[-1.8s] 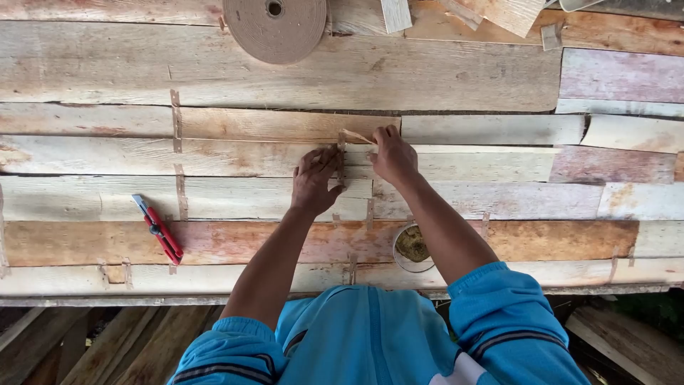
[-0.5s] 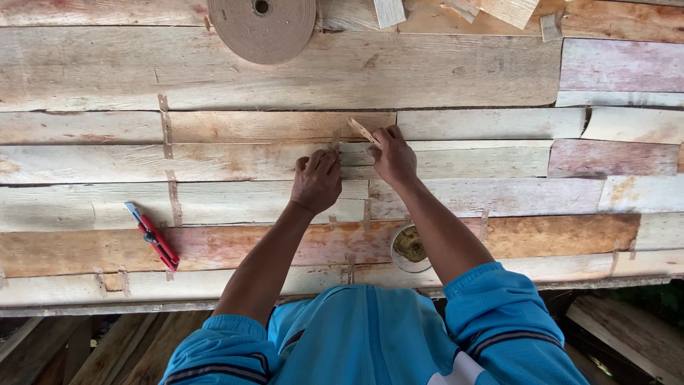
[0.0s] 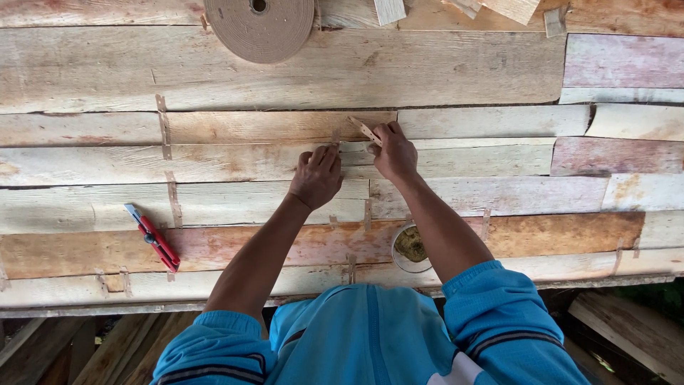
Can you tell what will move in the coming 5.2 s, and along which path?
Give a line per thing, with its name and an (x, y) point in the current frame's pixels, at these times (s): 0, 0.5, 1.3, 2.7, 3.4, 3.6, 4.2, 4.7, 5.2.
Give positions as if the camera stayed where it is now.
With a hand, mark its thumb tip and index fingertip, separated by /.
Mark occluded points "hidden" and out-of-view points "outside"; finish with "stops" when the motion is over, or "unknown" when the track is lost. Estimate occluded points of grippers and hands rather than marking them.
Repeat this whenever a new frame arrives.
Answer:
strip of brown paper tape: (366, 130) (365, 130) (378, 164) (422, 138) (446, 134) (508, 135) (559, 154) (568, 133) (583, 128)
left hand: (340, 173)/(337, 157) (338, 171)/(337, 157) (347, 176)/(356, 163) (327, 167)/(341, 146) (344, 177)/(345, 144) (347, 180)/(347, 145) (428, 188)/(436, 136) stops
right hand: (369, 148)/(375, 137) (367, 147)/(375, 135) (392, 177)/(394, 169) (430, 151)/(433, 137) (446, 144)/(455, 125) (506, 141)/(511, 132) (563, 162)/(561, 150) (564, 150)/(559, 143) (574, 148)/(566, 139)

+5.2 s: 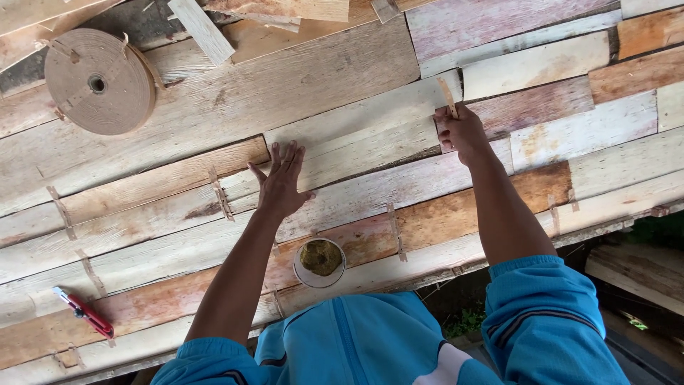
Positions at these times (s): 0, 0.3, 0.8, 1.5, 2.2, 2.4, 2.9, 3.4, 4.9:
strip of brown paper tape: (447, 97) (444, 99) (444, 97) (427, 122) (427, 116) (426, 109) (424, 102) (423, 102) hidden
left hand: (311, 196)/(302, 148) (311, 195)/(304, 148) (310, 196)/(304, 150) (312, 194)/(308, 155) (314, 190)/(310, 155) (313, 191)/(311, 156) (314, 188)/(311, 155) (314, 184)/(311, 154) (220, 212)/(211, 184)
right hand: (446, 119)/(436, 113) (442, 121)/(435, 116) (446, 120)/(439, 116) (426, 130)/(429, 116) (427, 121)/(433, 111) (431, 116)/(434, 111) (430, 114)/(435, 109) (431, 116)/(440, 107) (247, 194)/(236, 173)

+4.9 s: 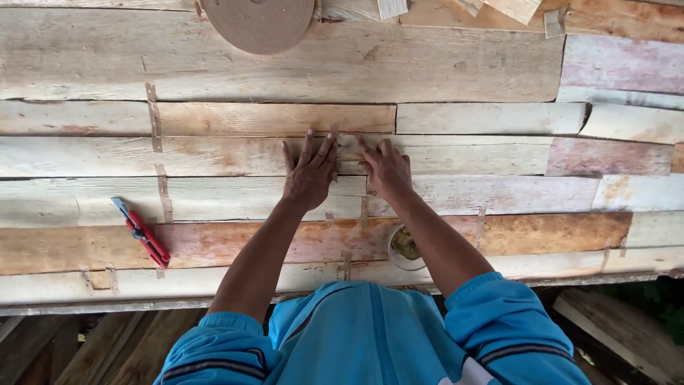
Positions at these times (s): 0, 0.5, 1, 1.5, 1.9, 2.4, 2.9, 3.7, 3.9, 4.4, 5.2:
strip of brown paper tape: hidden hidden hidden hidden hidden hidden (375, 184) (418, 240) (429, 247) (432, 248) (434, 233)
left hand: (334, 172)/(338, 141) (332, 171)/(337, 144) (346, 189)/(337, 160) (331, 165)/(338, 138) (331, 166)/(337, 134) (330, 163)/(329, 123) (377, 191)/(375, 196) (412, 215)/(416, 207) (422, 246)/(425, 219) (424, 241)/(409, 198) (371, 202)/(373, 189)
right hand: (361, 161)/(359, 137) (360, 163)/(357, 139) (364, 165)/(360, 150) (357, 160)/(358, 141) (357, 159)/(357, 140) (360, 158)/(361, 132) (373, 209)/(368, 208) (425, 266)/(429, 261) (431, 265)/(435, 267) (431, 251)/(436, 261) (435, 245)/(446, 241)

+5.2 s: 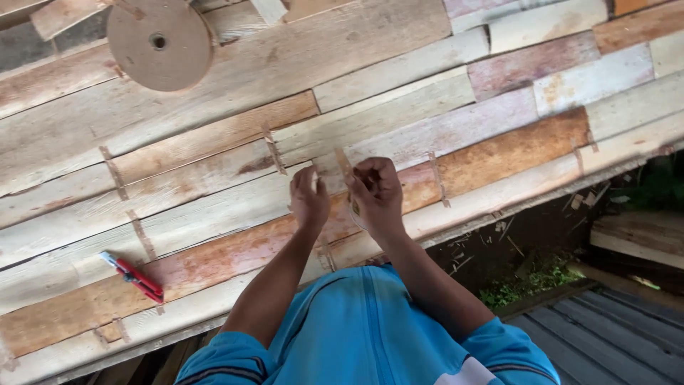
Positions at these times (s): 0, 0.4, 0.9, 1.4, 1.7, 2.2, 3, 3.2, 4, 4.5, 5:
strip of brown paper tape: (345, 168) (297, 153) (307, 152) (320, 133) (316, 131) (313, 133) (311, 133) (311, 133) (312, 133) (314, 128) (295, 128)
left hand: (319, 179)/(317, 167) (280, 151)/(290, 149) (294, 145)/(295, 128) (286, 127)/(287, 116) (288, 122)/(285, 108) (286, 122)/(287, 111) (285, 121)/(287, 114) (283, 121)/(287, 115) (286, 124)/(288, 113) (286, 129)/(290, 115) (276, 101)/(298, 115)
right hand: (350, 178)/(360, 172) (308, 178)/(319, 175) (317, 169)/(323, 170) (325, 151)/(330, 149) (315, 139)/(324, 136) (311, 141)/(318, 139) (311, 142)/(319, 139) (311, 142)/(318, 139) (311, 143)/(319, 139) (316, 135)/(324, 131) (300, 136)/(309, 130)

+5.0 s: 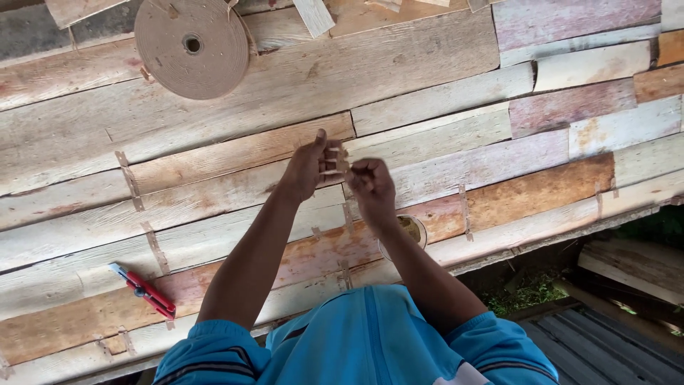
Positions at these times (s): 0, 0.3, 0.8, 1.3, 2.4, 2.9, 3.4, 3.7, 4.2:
strip of brown paper tape: (344, 163) (350, 181) (401, 232) (395, 243) (338, 198) (348, 212) (342, 205) (346, 213) (338, 209)
small round bowl with sponge: (407, 235) (407, 235) (407, 235) (402, 239) (427, 216) stops
left hand: (323, 128)/(341, 142) (341, 152)/(336, 143) (391, 211)/(393, 206) (385, 230)/(386, 226) (313, 180)/(314, 175) (340, 183)/(340, 178) (319, 175)/(321, 170) (325, 179)/(325, 173) (327, 180)/(329, 159)
right hand: (350, 173)/(357, 165) (367, 205)/(373, 202) (414, 246)/(422, 250) (404, 250)/(429, 239) (436, 228)/(469, 228) (357, 217)/(355, 212) (367, 222)/(377, 242) (377, 209)/(371, 206) (352, 230)/(352, 235)

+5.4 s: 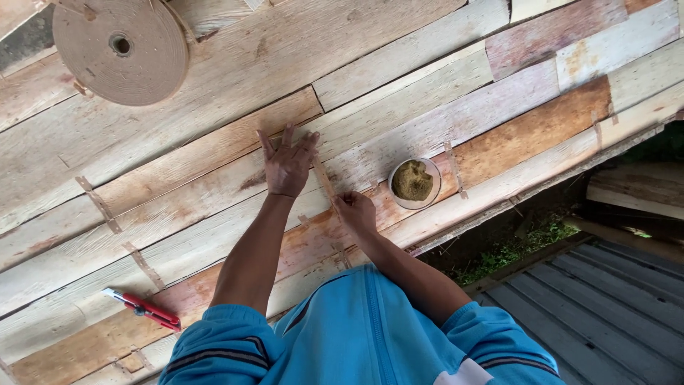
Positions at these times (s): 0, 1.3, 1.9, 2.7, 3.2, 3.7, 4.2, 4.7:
strip of brown paper tape: (324, 181) (330, 196) (395, 194) (341, 175) (340, 112) (335, 105) (318, 103) (319, 106)
left hand: (316, 147)/(320, 134) (326, 176)/(325, 149) (347, 176)/(346, 154) (328, 166)/(328, 167) (293, 108)/(286, 100) (286, 100)/(283, 97) (290, 98)/(282, 95) (294, 109)/(298, 105)
right hand: (333, 199)/(334, 203) (335, 197)/(336, 202) (401, 191)/(397, 186) (348, 175)/(348, 174) (342, 114)/(342, 115) (338, 109)/(338, 111) (324, 107)/(325, 110) (321, 110)/(325, 116)

